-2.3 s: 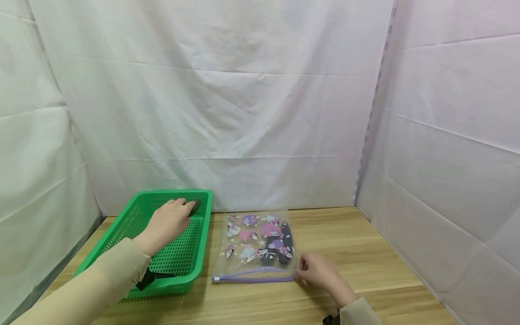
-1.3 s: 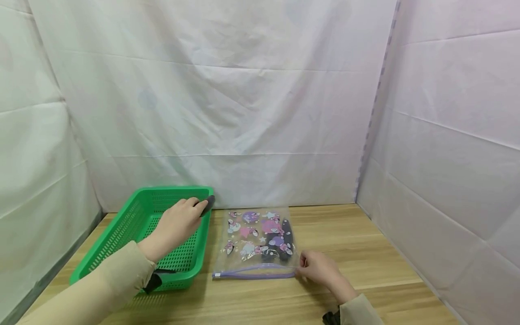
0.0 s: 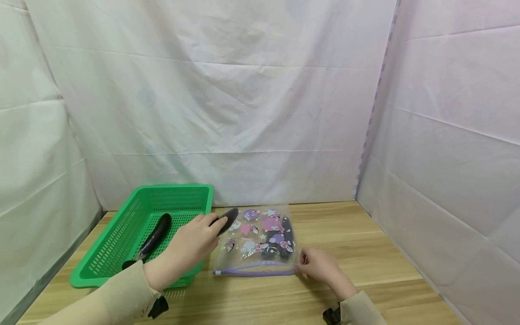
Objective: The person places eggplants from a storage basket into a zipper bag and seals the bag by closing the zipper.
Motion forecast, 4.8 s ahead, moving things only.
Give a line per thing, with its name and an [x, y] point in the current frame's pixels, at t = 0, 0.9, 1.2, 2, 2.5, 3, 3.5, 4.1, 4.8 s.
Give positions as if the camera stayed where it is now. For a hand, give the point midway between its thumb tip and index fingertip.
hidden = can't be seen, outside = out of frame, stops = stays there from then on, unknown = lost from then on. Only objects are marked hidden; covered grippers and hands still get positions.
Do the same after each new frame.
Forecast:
dark purple eggplant: [223, 223] [246, 259] [249, 268] [258, 283] [248, 279] [244, 273] [246, 269] [249, 265] [252, 259]
left hand: [222, 230] [242, 271] [246, 280] [253, 298] [244, 289] [238, 283] [240, 282] [243, 276] [244, 271]

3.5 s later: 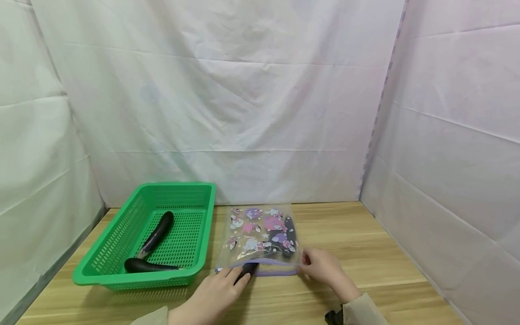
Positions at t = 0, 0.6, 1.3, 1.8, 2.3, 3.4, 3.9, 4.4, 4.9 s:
dark purple eggplant: [249, 269] [251, 265] [255, 259] [258, 259] [261, 260] [266, 255] [268, 250] [267, 244] [266, 239]
left hand: [242, 282] [245, 276] [246, 271] [252, 274] [258, 281] [264, 270] [263, 264] [264, 260] [264, 257]

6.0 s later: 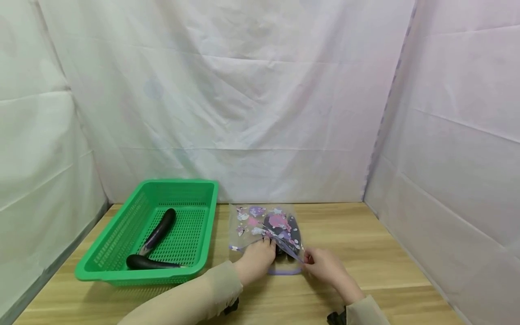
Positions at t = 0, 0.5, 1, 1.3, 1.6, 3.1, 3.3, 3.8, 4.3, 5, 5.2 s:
left hand: [270, 250] [275, 262] [275, 269] [273, 275] [270, 285] [268, 271] [268, 273] [268, 284] [270, 299] [247, 292] [232, 280]

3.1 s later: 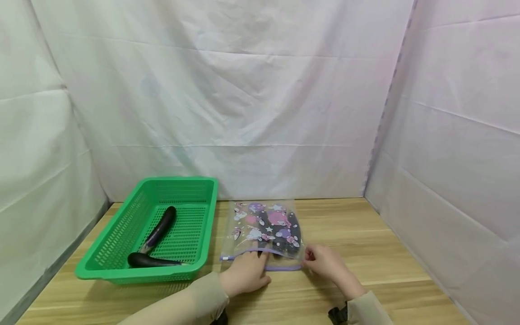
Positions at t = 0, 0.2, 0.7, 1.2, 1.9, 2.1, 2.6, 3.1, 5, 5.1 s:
left hand: [269, 268] [268, 269] [269, 281] [270, 295] [247, 289] [233, 277] [207, 241] [182, 215] [163, 224] [163, 224]

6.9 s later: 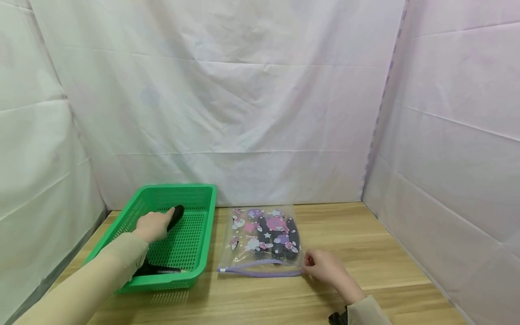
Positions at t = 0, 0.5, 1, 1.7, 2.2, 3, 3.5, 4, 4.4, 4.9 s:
curved dark purple eggplant: [170, 223] [173, 215] [170, 212] [176, 213] [177, 213] [180, 218] [184, 218] [189, 218] [194, 220] [201, 222]
left hand: [166, 218] [168, 213] [166, 209] [171, 212] [172, 213] [176, 218] [181, 219] [186, 220] [191, 222] [196, 223]

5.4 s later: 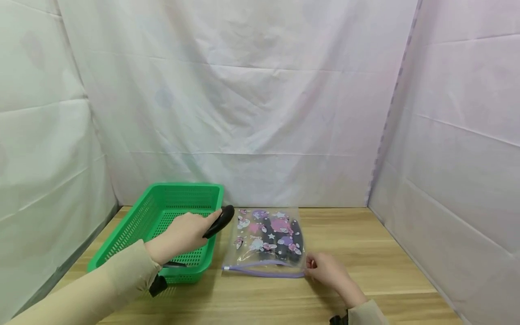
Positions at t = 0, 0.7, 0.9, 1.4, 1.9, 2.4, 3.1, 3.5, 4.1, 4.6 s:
curved dark purple eggplant: [216, 225] [228, 234] [231, 237] [240, 246] [248, 263] [250, 283] [249, 284] [248, 282] [249, 280] [253, 276]
left hand: [212, 226] [224, 235] [227, 238] [235, 248] [242, 266] [247, 285] [243, 288] [241, 286] [241, 284] [244, 282]

